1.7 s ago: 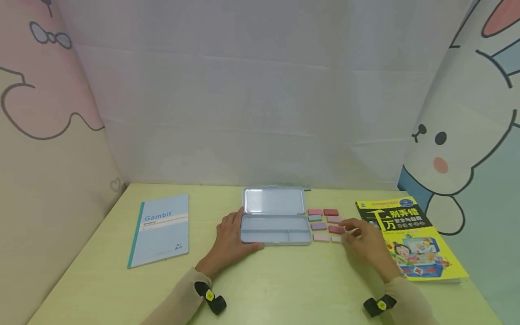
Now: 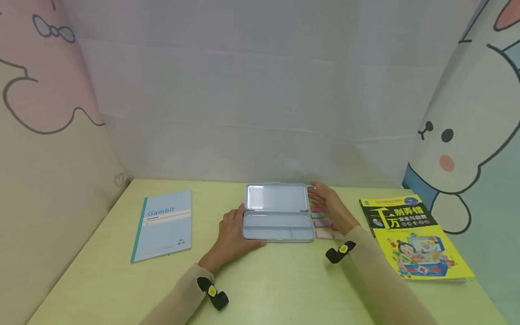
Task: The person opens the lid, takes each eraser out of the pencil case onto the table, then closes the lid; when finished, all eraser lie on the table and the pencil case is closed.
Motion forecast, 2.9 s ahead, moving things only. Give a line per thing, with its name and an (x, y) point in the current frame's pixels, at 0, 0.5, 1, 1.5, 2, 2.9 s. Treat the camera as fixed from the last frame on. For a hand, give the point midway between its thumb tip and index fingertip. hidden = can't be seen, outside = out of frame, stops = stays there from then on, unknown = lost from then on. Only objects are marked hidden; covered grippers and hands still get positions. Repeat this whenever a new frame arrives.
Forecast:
light blue pencil case lid: (277, 197) (276, 195) (278, 200) (277, 212) (278, 219) (277, 223)
right hand: (313, 183) (315, 180) (311, 185) (304, 204) (301, 218) (301, 220)

